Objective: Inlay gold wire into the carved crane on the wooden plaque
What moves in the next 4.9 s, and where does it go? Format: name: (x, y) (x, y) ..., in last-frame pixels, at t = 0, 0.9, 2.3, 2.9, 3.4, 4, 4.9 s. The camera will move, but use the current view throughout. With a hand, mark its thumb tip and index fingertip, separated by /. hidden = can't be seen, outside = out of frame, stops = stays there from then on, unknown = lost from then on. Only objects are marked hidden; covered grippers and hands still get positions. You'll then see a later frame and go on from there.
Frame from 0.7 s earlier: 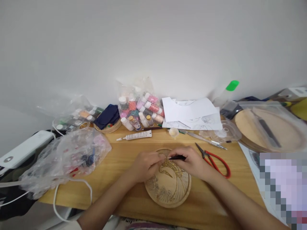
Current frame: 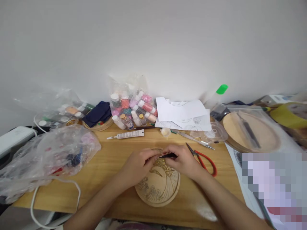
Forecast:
black tweezers: (168, 156) (168, 155) (153, 185) (136, 204) (174, 156) (164, 153) (162, 152)
left hand: (156, 157)/(165, 156) (156, 153)/(161, 152) (129, 192)/(134, 192) (112, 210)/(119, 209) (121, 180)/(126, 181) (141, 148)/(143, 149) (142, 149)/(144, 151)
right hand: (168, 158)/(161, 157) (168, 157)/(162, 156) (148, 192)/(151, 191) (121, 215)/(135, 210) (159, 162)/(168, 160) (153, 160)/(158, 159) (153, 151)/(151, 151)

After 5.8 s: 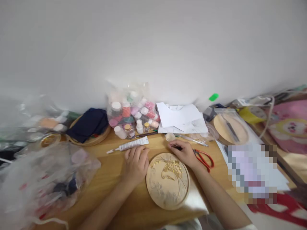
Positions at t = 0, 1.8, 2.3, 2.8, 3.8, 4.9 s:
black tweezers: (177, 148) hidden hidden (205, 144) (170, 148) (168, 161)

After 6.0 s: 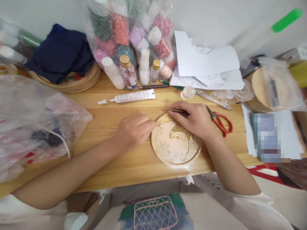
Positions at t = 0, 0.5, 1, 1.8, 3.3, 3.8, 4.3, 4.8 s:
round wooden plaque with crane design: (176, 139) (176, 138) (173, 140) (169, 143) (165, 150) (158, 152) (150, 155) (151, 154)
black tweezers: (180, 112) (189, 112) (201, 120) (187, 117) (180, 126) (177, 131) (178, 113) (175, 116)
right hand: (170, 113)/(169, 111) (180, 114)/(181, 115) (188, 121)/(199, 126) (179, 120)/(179, 119) (178, 125)/(175, 127) (169, 130)/(168, 133) (175, 106)/(170, 113) (170, 111)/(164, 111)

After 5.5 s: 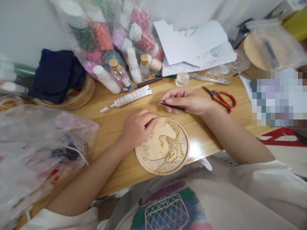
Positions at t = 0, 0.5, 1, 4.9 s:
right hand: (166, 102)/(162, 104) (167, 99)/(169, 109) (166, 100)/(169, 111) unknown

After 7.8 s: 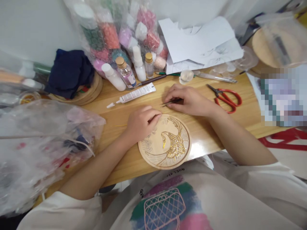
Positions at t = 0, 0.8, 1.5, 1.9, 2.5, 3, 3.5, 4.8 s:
white glue tube: (137, 93) (137, 93) (137, 93) (137, 93) (137, 93) (137, 93) (137, 93) (172, 90)
left hand: (159, 115)/(161, 117) (159, 115)/(161, 117) (159, 115)/(161, 117) (158, 115)/(160, 118) (155, 117)/(157, 119) (144, 109)/(146, 110) (136, 101)/(136, 100) (161, 106)/(160, 97)
right hand: (168, 106)/(165, 105) (169, 106)/(166, 106) (169, 106)/(166, 106) (169, 106)/(167, 106) (168, 104)/(166, 107) (169, 107)/(167, 107) (168, 106)/(166, 107) (182, 80)/(167, 87)

